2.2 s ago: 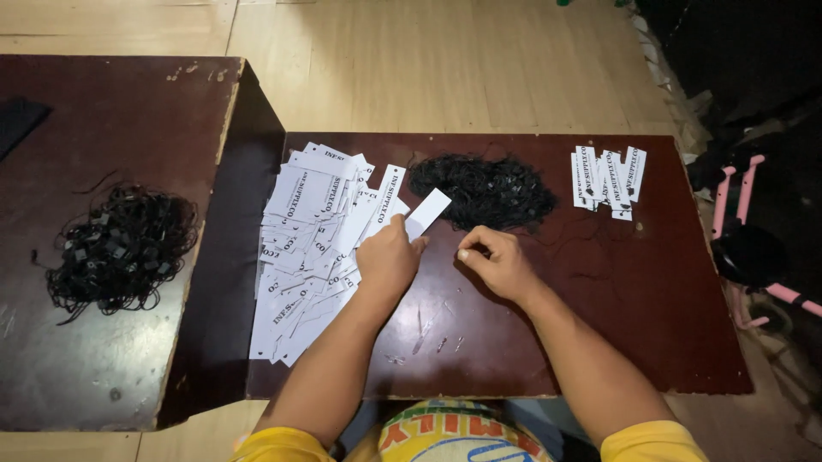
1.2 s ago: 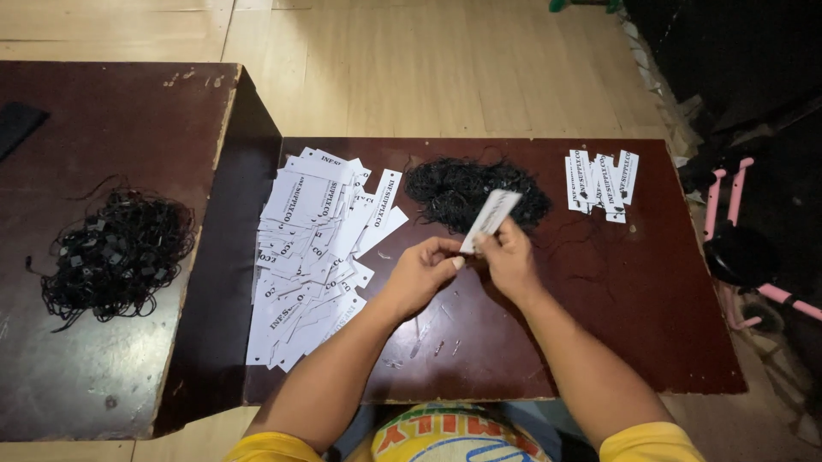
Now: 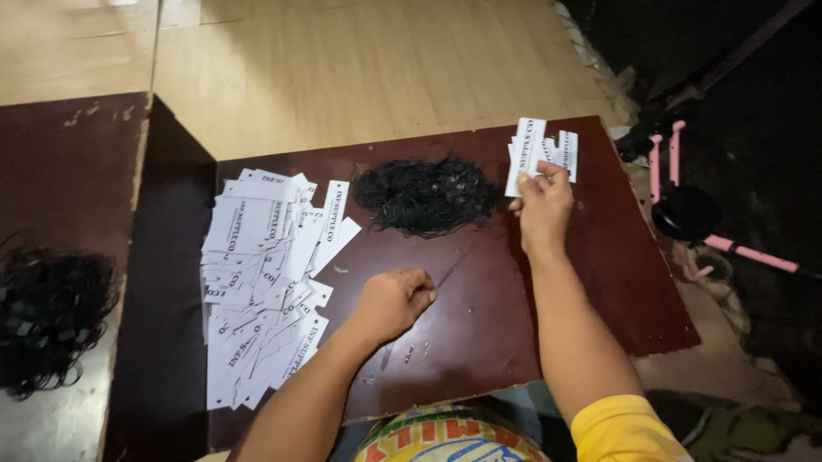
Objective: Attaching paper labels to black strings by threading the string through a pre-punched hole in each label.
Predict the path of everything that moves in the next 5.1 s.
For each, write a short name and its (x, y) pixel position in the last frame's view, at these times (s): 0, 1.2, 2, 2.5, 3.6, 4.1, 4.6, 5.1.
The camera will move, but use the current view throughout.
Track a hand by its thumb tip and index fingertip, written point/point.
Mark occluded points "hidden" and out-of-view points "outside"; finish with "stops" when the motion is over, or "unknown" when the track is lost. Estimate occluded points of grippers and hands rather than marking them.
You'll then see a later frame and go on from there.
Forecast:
white printed paper label: (524, 157) (566, 157) stops
thin black string: (511, 213) (543, 214) hidden hidden hidden hidden hidden hidden
thin black string: hidden hidden hidden (487, 222) (477, 220) (481, 217) (466, 226) (475, 217)
left hand: (431, 294)/(430, 289) (430, 292)/(429, 285) (414, 269)/(414, 262) (418, 270)/(415, 262) (477, 234)/(470, 206) (467, 233)/(464, 229) (462, 231)/(463, 230) (453, 224)/(448, 224)
right hand: (523, 178)/(535, 168) (569, 174)/(575, 165) (487, 226)/(488, 219) (492, 221)/(495, 225) (488, 214)/(479, 210) (505, 208)/(495, 206) (473, 234)/(462, 224) (499, 209)/(496, 209)

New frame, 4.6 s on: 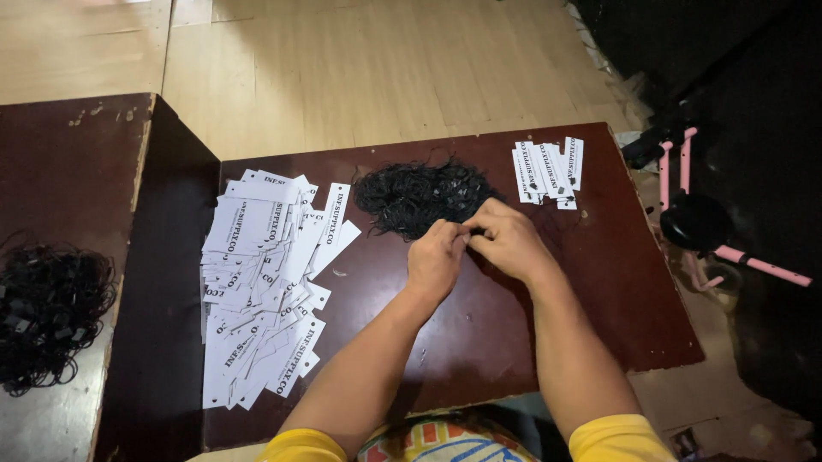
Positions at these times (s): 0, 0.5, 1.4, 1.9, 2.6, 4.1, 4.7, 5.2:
thin black string: (467, 232) (477, 223) (415, 249) (410, 257) (402, 273) stops
left hand: (464, 237)/(464, 236) (454, 230)/(450, 230) (411, 262)/(413, 252) (410, 263)/(414, 247) (400, 274)/(386, 206) (401, 278)/(410, 225) (354, 232)/(344, 211) (293, 213)/(275, 205)
right hand: (474, 241)/(463, 230) (501, 216)/(498, 215) (423, 247)/(409, 237) (412, 260)/(402, 239) (410, 271)/(400, 269) (409, 278)/(410, 280) stops

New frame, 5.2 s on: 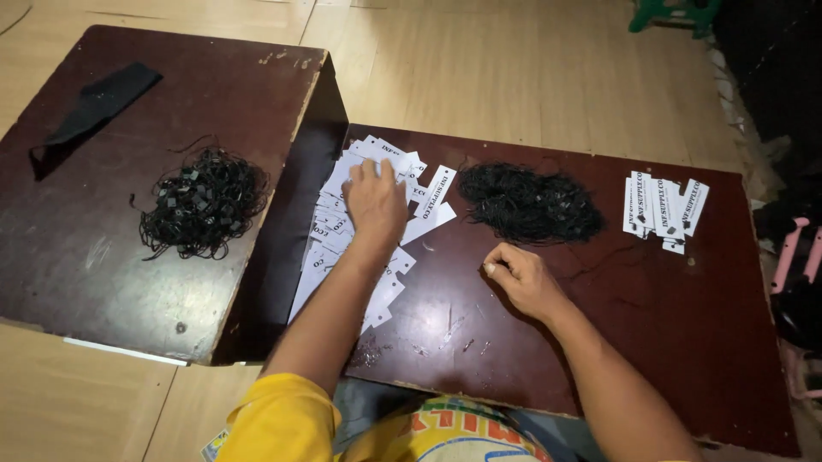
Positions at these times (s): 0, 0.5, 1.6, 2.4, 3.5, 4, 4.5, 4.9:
white printed paper label: hidden hidden (473, 247) (485, 261) (472, 253) (488, 261) (476, 290) (466, 289)
thin black string: (487, 266) (486, 267) (499, 254) (508, 249) (498, 257) (498, 260) (491, 260) (486, 259)
left hand: (400, 184)/(387, 172) (395, 184)/(390, 185) (475, 252)/(469, 245) (490, 279)/(499, 246) (484, 273)/(473, 248) (485, 278)/(497, 254) (485, 263)/(489, 260) (485, 261)/(485, 266)
right hand: (489, 266)/(489, 270) (487, 266)/(487, 272) (501, 251)/(497, 254) (523, 239)/(516, 243) (504, 251)/(502, 258) (503, 254)/(502, 261) (495, 263)/(494, 269) (490, 266)/(486, 256)

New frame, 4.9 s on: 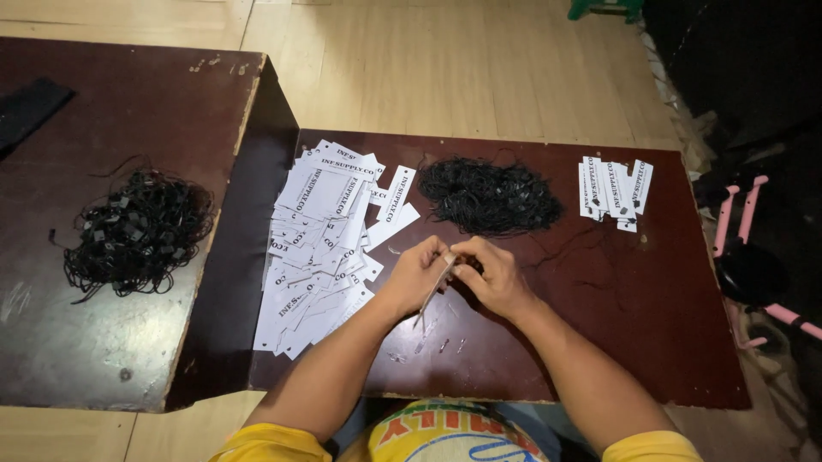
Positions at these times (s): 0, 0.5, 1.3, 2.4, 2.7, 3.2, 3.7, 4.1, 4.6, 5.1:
white printed paper label: (435, 289) (460, 234) (562, 175) (634, 175) (637, 189) stops
thin black string: (453, 255) (460, 257) (538, 224) (615, 224) (617, 226) hidden hidden hidden hidden hidden
thin black string: hidden hidden hidden hidden hidden hidden (491, 243) (481, 242) (487, 234) (472, 237)
left hand: (453, 257)/(453, 262) (418, 227)/(418, 230) (466, 273)/(464, 267) (488, 322)/(507, 292) (485, 321)/(503, 292) (431, 240)/(435, 228) (438, 248)/(443, 237) (471, 281)/(481, 242) (455, 250)/(454, 249) (420, 235)/(412, 238)
right hand: (458, 262)/(453, 252) (475, 244)/(476, 249) (556, 205)/(560, 205) (639, 206)/(648, 197) (633, 209)/(649, 207) (522, 235)/(518, 230) (493, 251)/(497, 244) (487, 259)/(498, 258) (527, 243)/(522, 236) (525, 248)/(524, 244)

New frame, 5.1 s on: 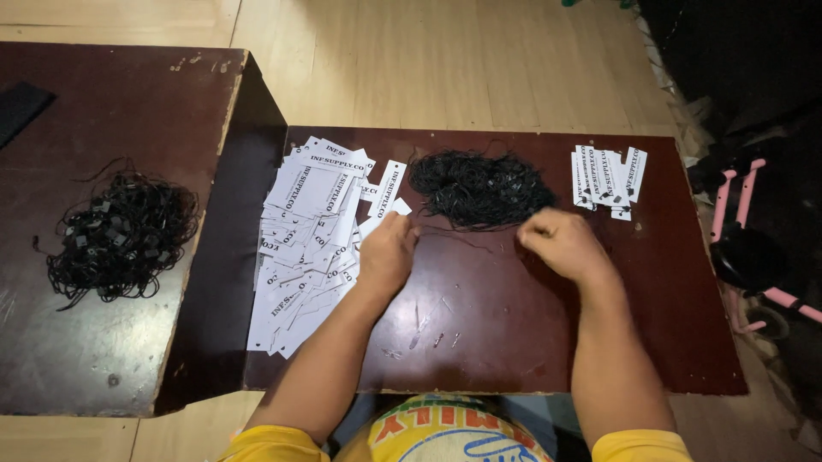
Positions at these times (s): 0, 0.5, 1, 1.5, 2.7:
thin black string: (467, 231) (443, 247) (445, 251) (449, 256) (452, 253)
left hand: (415, 231)/(407, 234) (442, 254)/(440, 240) (444, 252)/(444, 228) (391, 217)/(367, 207) (373, 210)/(376, 211)
right hand: (521, 241)/(520, 237) (449, 254)/(443, 242) (448, 256)/(446, 259) stops

